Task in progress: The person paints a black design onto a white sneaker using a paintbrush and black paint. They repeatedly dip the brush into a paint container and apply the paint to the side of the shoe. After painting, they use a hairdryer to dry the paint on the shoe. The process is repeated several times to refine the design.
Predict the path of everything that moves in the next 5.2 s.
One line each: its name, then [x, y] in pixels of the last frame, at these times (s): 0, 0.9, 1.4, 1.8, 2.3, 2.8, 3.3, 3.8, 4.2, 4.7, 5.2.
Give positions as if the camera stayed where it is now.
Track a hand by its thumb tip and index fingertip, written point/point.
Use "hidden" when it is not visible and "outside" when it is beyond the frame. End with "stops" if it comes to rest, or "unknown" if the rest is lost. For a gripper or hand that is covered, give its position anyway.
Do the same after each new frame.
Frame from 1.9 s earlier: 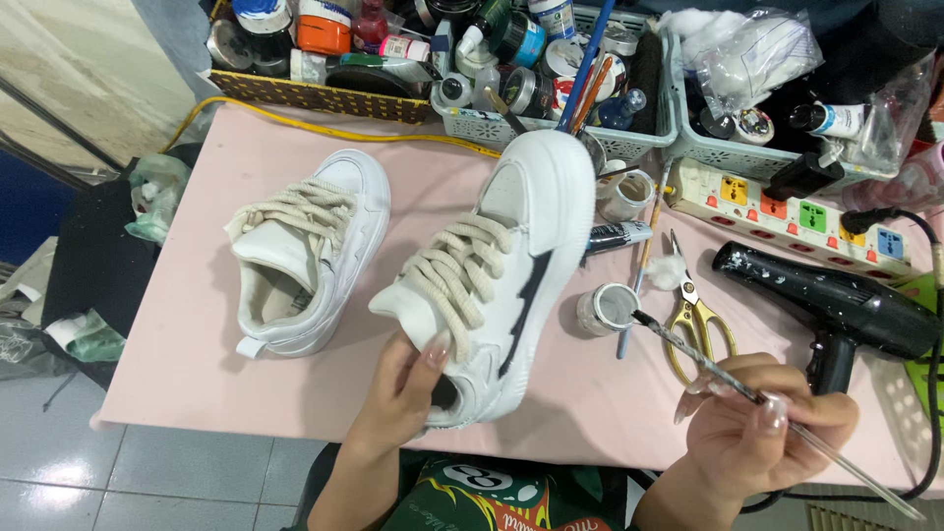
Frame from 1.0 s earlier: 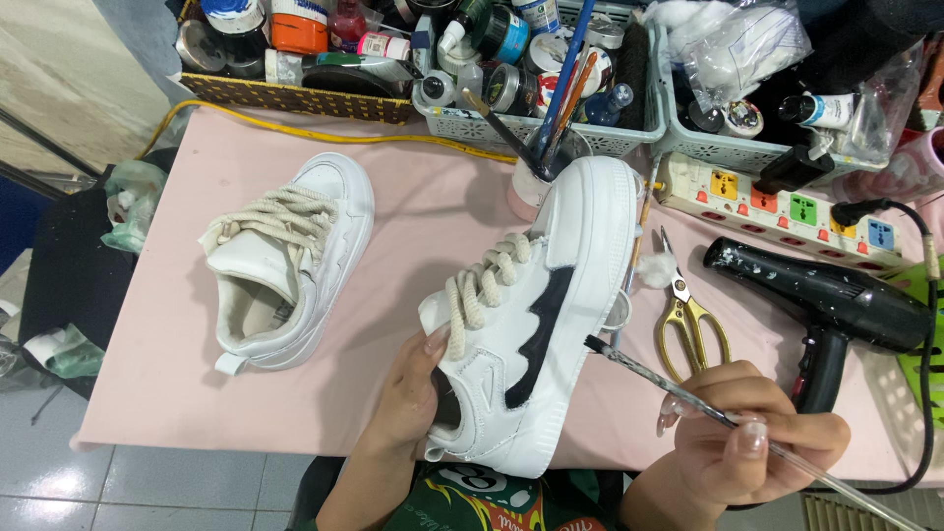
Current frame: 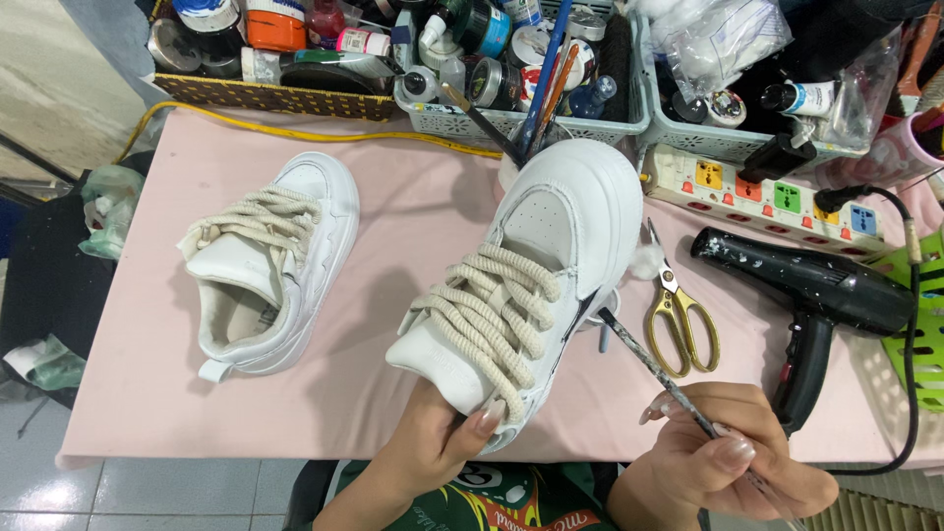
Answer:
white sneaker with black design: [524, 292] [515, 291] [516, 291] [512, 290] [512, 290] [512, 289] [508, 287] [505, 285] [496, 284] stops
clear-handled paintbrush: [701, 419] [713, 430] [713, 430] [716, 424] [717, 417] [722, 420] [707, 417] [685, 424] [684, 423] [782, 429] [763, 438]
left hand: [493, 409]/[506, 377] [490, 425]/[492, 376] [491, 422]/[493, 379] [490, 421]/[495, 382] [489, 423]/[491, 382] [490, 420]/[494, 381] [485, 414]/[490, 376] [484, 414]/[488, 374] [479, 409]/[484, 375] [418, 351]/[440, 328] [404, 325]/[440, 295]
right hand: [741, 434]/[772, 440] [716, 433]/[748, 418] [716, 429]/[745, 414] [708, 419]/[739, 405] [712, 414]/[745, 401] [714, 416]/[749, 402] [716, 423]/[746, 414] [692, 425]/[723, 419] [696, 418]/[677, 430] [814, 433]/[807, 429] [786, 429]/[801, 430]

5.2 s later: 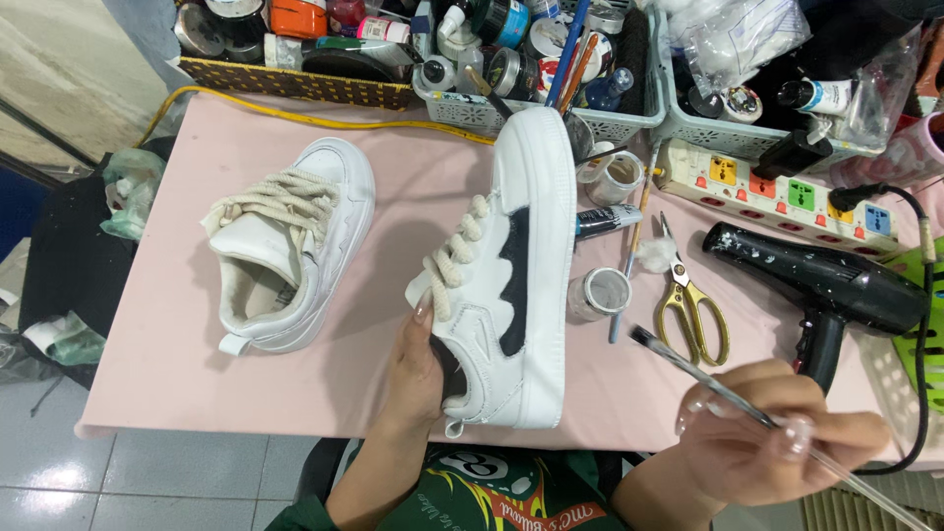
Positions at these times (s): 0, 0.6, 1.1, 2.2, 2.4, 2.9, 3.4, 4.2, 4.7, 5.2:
clear-handled paintbrush: [770, 422] [718, 395] [703, 382] [702, 382] [698, 381] [699, 382] [696, 384] [707, 400] stops
left hand: [416, 309]/[451, 283] [466, 321]/[489, 308] [467, 321]/[490, 305] [463, 323]/[484, 308] [461, 325]/[480, 308] [461, 322]/[482, 309] [460, 322]/[483, 311] stops
right hand: [793, 412]/[808, 415] [689, 371]/[720, 370] [674, 362]/[706, 358] [677, 362]/[704, 358] [669, 356]/[701, 356] [669, 355]/[698, 357] [666, 357]/[696, 361] [671, 367]/[708, 369] [656, 362]/[693, 363] [657, 369]/[691, 370]

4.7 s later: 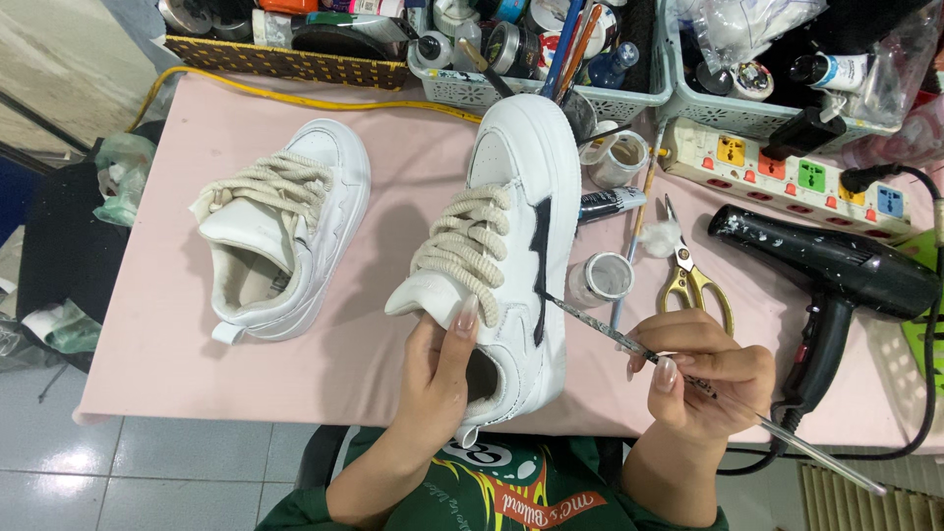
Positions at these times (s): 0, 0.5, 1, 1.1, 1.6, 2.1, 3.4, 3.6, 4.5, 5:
white sneaker with black design: [497, 267] [496, 266] [515, 266] [518, 267] [521, 270] [520, 266] [516, 270] [519, 271] [514, 270] [501, 225]
clear-handled paintbrush: [708, 389] [709, 395] [740, 408] [737, 408] [736, 396] [727, 411] [724, 383] [732, 382] [747, 363] [860, 343]
left hand: [467, 318]/[485, 300] [462, 316]/[485, 305] [432, 299]/[458, 283] [431, 298]/[463, 283] [438, 301]/[471, 286] [434, 296]/[467, 282] [423, 291]/[463, 272] [420, 294]/[459, 271] [426, 295]/[460, 278] [509, 365]/[502, 326]
right hand: [661, 353]/[699, 354] [661, 360]/[696, 361] [706, 382]/[737, 377] [690, 381]/[723, 376] [678, 345]/[717, 349] [690, 370]/[734, 376] [684, 380]/[691, 365] [705, 383]/[705, 361] [793, 355]/[757, 376] outside/[889, 361]

